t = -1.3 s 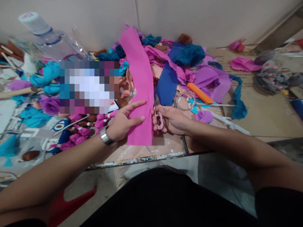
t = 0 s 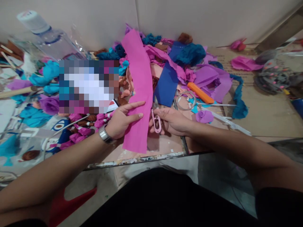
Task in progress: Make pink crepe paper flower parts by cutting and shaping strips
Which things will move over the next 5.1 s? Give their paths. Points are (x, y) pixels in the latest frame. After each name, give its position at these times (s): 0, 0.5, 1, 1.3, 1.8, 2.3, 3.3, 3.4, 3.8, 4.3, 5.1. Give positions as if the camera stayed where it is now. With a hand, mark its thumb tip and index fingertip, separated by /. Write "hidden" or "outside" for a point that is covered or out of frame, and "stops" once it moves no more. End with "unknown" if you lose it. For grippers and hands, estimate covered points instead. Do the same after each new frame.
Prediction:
pink crepe paper strip: (141, 91) (141, 91) (142, 91) (142, 92) (141, 94) (142, 96) (142, 99) (142, 99) (141, 97) (143, 100) (144, 100)
pink thread snips: (156, 117) (156, 117) (156, 118) (157, 118) (157, 116) (158, 114) (159, 112) (159, 112) (157, 115) stops
left hand: (145, 115)/(144, 102) (146, 117)/(144, 100) (147, 117)/(144, 101) (147, 117)/(144, 101) (147, 119)/(144, 99) (148, 121)/(145, 100) (148, 124)/(145, 100) (147, 124)/(146, 99) (145, 113)/(143, 99) (146, 116)/(144, 100) (147, 117)/(145, 100)
right hand: (153, 109)/(152, 119) (152, 110)/(151, 118) (152, 109)/(152, 119) (152, 108)/(152, 117) (153, 106)/(153, 114) (156, 105)/(153, 113) (158, 104)/(151, 110) (157, 103)/(151, 110) (155, 107)/(149, 114) (155, 106)/(148, 112) (154, 104)/(153, 112)

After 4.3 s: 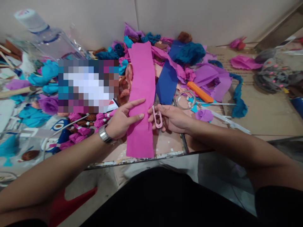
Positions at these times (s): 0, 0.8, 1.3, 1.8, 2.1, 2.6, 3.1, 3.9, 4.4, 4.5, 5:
pink crepe paper strip: (143, 99) (143, 99) (143, 100) (142, 100) (144, 102) (147, 107) (150, 120) (141, 112) (138, 114) stops
pink thread snips: (157, 113) (158, 114) (158, 113) (170, 97) (168, 98) (167, 94) (166, 91) (164, 104) (162, 109) (162, 109) (157, 118)
left hand: (146, 116)/(144, 99) (147, 117)/(145, 100) (146, 114)/(144, 99) (143, 111)/(141, 99) (147, 117)/(146, 103) (151, 124)/(152, 110) (155, 139)/(161, 123) (142, 111)/(139, 95) (141, 109)/(137, 94) (141, 109)/(136, 93) (139, 107)/(134, 95)
right hand: (154, 105)/(148, 111) (153, 103)/(153, 112) (156, 102)/(152, 111) (160, 99)/(168, 108) (157, 103)/(154, 96) (158, 101)/(154, 99) (158, 99)/(153, 93) (164, 87)/(156, 102) (158, 97)/(157, 108) (157, 99)/(156, 109) (155, 111)/(150, 111)

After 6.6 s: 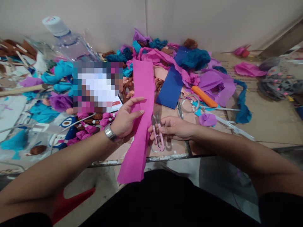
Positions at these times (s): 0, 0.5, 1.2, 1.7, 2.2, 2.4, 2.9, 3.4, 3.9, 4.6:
pink crepe paper strip: (143, 119) (143, 118) (144, 120) (144, 121) (147, 120) (148, 118) (149, 118) (150, 117) stops
pink thread snips: (158, 133) (157, 129) (158, 128) (159, 123) (163, 117) (163, 115) (162, 113) (165, 110) stops
left hand: (147, 111)/(144, 100) (147, 112)/(145, 100) (151, 116)/(149, 105) (152, 116)/(149, 102) (153, 118)/(147, 100) (154, 119)/(147, 99) (154, 121)/(145, 98) (155, 125)/(145, 97) stops
right hand: (160, 131)/(150, 133) (156, 128)/(156, 130) (154, 133)/(159, 129) (150, 136)/(156, 131) (160, 123)/(160, 122) (160, 119)/(157, 113) (160, 118)/(158, 109) (162, 115)/(163, 115) stops

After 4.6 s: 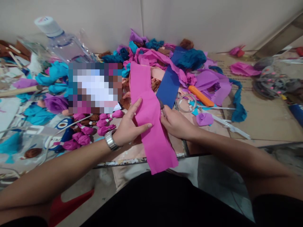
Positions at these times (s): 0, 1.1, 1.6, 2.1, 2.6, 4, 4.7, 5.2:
pink crepe paper strip: (148, 116) (149, 118) (149, 118) (149, 119) (150, 121) stops

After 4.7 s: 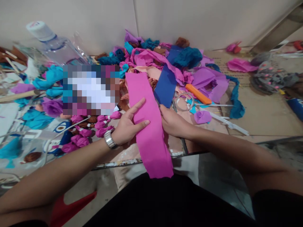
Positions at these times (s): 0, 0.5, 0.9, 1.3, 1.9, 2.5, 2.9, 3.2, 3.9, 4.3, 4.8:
pink thread snips: (159, 106) (159, 106) (159, 107) (159, 105) (160, 107) (159, 104) (160, 103) (160, 106) (161, 104) (165, 97) (176, 90)
left hand: (151, 122)/(146, 98) (150, 123)/(144, 98) (151, 124)/(146, 98) (151, 123)/(145, 98) (151, 124)/(145, 98) (152, 126)/(146, 99) (152, 129)/(147, 99) (153, 129)/(147, 99) unknown
right hand: (154, 114)/(153, 115) (154, 114)/(156, 115) (154, 114)/(155, 116) (155, 114)/(158, 115) (154, 114)/(154, 116) (157, 112)/(156, 113) (157, 110)/(159, 114) (158, 110)/(160, 115) (161, 109)/(162, 113) (163, 102)/(162, 102) (174, 95)/(176, 90)

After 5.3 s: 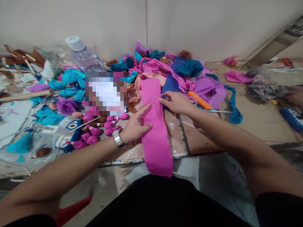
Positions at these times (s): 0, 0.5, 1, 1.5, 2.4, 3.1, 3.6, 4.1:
pink crepe paper strip: (154, 126) (157, 114) (163, 91) (158, 97) (159, 98) (157, 92) (199, 69) (185, 94)
second pink crepe paper strip: hidden hidden hidden hidden hidden (149, 124) (148, 131) (149, 140)
left hand: (154, 125)/(152, 104) (154, 121)/(148, 101) (152, 119)/(147, 102) (150, 115)/(146, 104) (141, 105)/(148, 106) (137, 107)/(146, 103) (155, 126)/(153, 119) (129, 102)/(127, 104)
right hand: (160, 99)/(161, 99) (160, 75)/(164, 78) (177, 55)/(181, 63) (160, 89)/(164, 84) (157, 124)/(156, 123) (163, 100)/(166, 100) (198, 81)/(182, 94) (223, 76)/(201, 78)

